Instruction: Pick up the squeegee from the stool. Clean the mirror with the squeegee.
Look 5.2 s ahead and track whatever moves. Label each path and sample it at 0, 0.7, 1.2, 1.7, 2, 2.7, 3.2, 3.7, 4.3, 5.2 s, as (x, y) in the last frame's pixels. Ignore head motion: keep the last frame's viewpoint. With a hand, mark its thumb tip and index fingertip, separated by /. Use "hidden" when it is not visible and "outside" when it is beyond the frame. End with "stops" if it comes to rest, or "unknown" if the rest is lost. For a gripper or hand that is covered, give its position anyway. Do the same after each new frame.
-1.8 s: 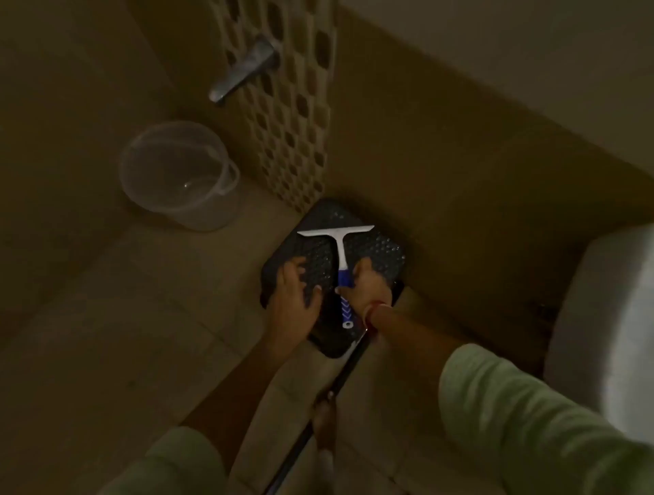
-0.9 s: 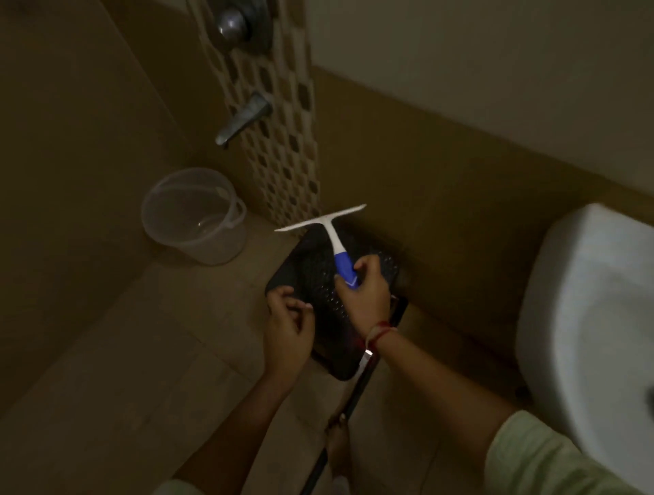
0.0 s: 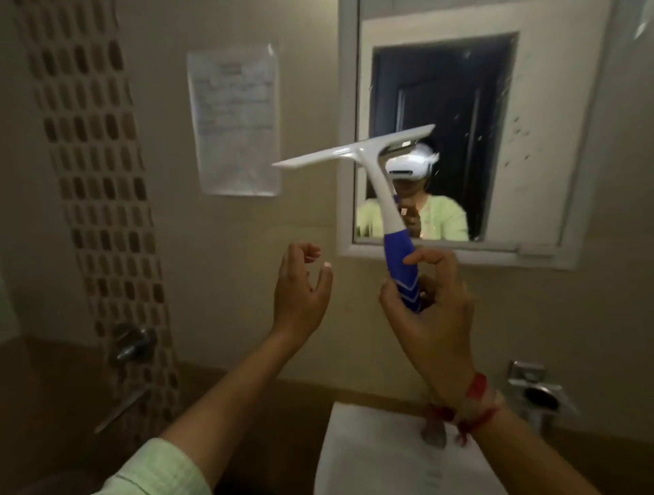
white and blue squeegee: (390, 215) outside outside outside (442, 24) (435, 11) (433, 20) (445, 53) (424, 98) (426, 81)
left hand: (326, 264)/(318, 252) (350, 134)/(339, 101) (342, 135)/(339, 104) (341, 135)/(337, 104) stops
right hand: (382, 283)/(407, 258) (446, 27)/outside (417, 34)/outside (421, 31)/outside (428, 80)/(450, 31) (421, 66)/(444, 19) (420, 76)/(444, 27) (425, 109)/(457, 67) (406, 151)/(431, 113) (413, 134)/(436, 95)

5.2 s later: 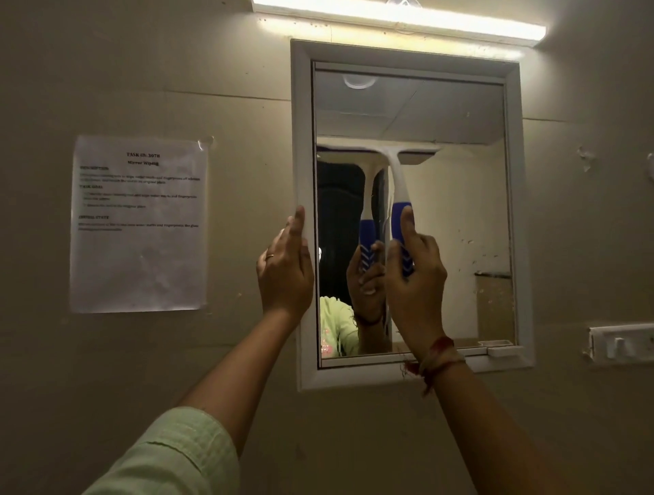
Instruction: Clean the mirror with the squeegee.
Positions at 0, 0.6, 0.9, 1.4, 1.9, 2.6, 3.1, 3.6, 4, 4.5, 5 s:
white and blue squeegee: (401, 192) (399, 232) (400, 208) (399, 222) (400, 226) (394, 254) (390, 259) (396, 264) (396, 287) (399, 305) (398, 318)
right hand: (394, 242)/(419, 206) (393, 287)/(408, 254) (395, 259)/(409, 226) (402, 270)/(408, 241) (403, 276)/(410, 245) (397, 308)/(406, 281) (392, 312)/(376, 305) (399, 319)/(378, 322) (399, 343)/(375, 347) (402, 359)/(379, 373) (399, 372)/(375, 389)

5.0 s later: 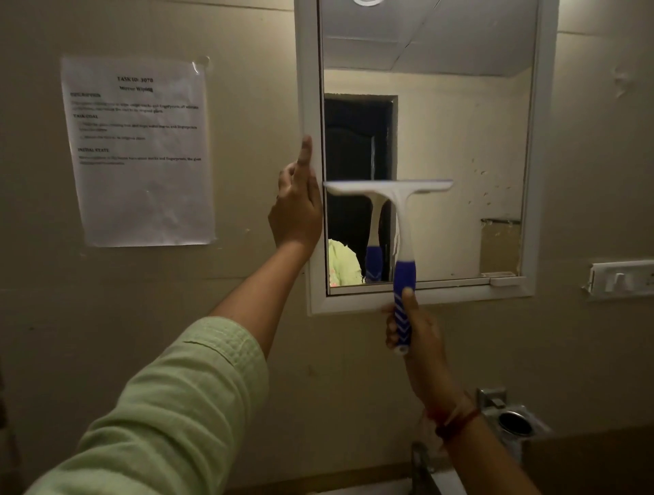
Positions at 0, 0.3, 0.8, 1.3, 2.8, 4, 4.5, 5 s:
white and blue squeegee: (405, 247) (397, 244) (401, 239) (406, 249) (396, 330) (403, 318) (399, 339) (403, 346)
right hand: (404, 296)/(381, 312) (393, 292)/(368, 309) (397, 287)/(373, 306) (404, 298)/(385, 312) (392, 370)/(370, 396) (400, 356)/(383, 393) (396, 372)/(381, 410) (408, 386)/(384, 417)

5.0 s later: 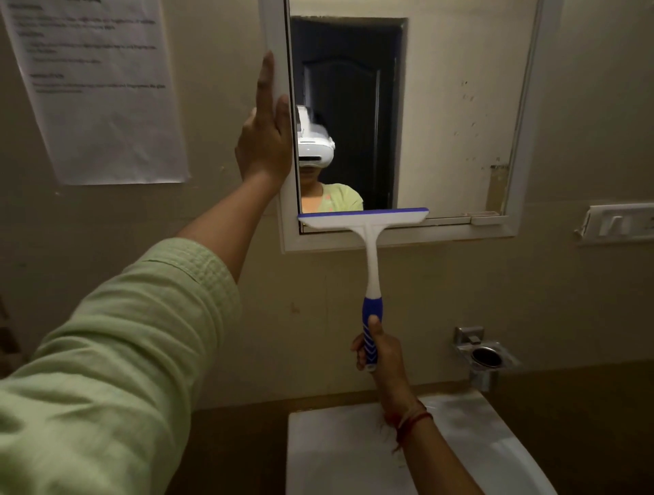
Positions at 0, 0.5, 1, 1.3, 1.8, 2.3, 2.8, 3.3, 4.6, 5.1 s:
white and blue squeegee: (373, 282) (418, 216) outside outside outside outside outside (448, 27) (441, 64) (434, 110)
right hand: (371, 317)/(352, 346) (413, 265)/(391, 295) outside outside outside (450, 35)/(465, 16) (448, 52)/(461, 35) (444, 89)/(455, 70) (438, 124)/(435, 123) (432, 168)/(410, 169)

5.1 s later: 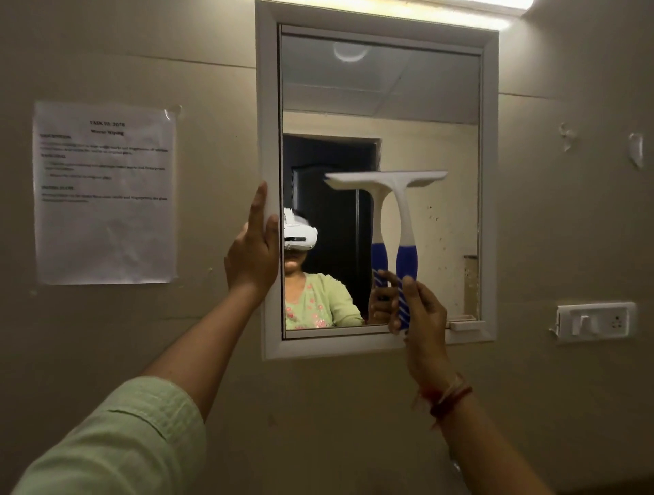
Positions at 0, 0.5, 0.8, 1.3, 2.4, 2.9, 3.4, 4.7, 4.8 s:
white and blue squeegee: (406, 232) (405, 240) (405, 232) (411, 261) (400, 284) (388, 332) (397, 335) (402, 335) (400, 360)
right hand: (408, 282)/(389, 279) (413, 292)/(390, 291) (411, 281)/(389, 280) (411, 310)/(386, 315) (401, 336)/(385, 346) (390, 387)/(376, 395) (398, 388)/(380, 394) (400, 389)/(386, 394) (398, 412)/(383, 417)

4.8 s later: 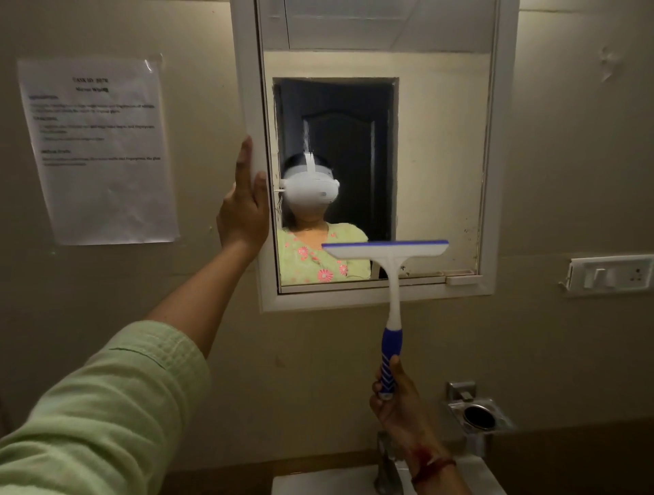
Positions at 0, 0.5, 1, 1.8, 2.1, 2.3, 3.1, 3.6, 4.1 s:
white and blue squeegee: (393, 312) (393, 321) (397, 343) (448, 52) (468, 23) (464, 4) (468, 15) (479, 22) (486, 24)
right hand: (388, 359)/(375, 363) (386, 366)/(374, 371) (396, 391)/(385, 397) (464, 140)/(443, 154) (466, 91)/(448, 107) (465, 73)/(448, 90) (468, 79)/(470, 78) (466, 82)/(486, 41) (470, 77)/(490, 47)

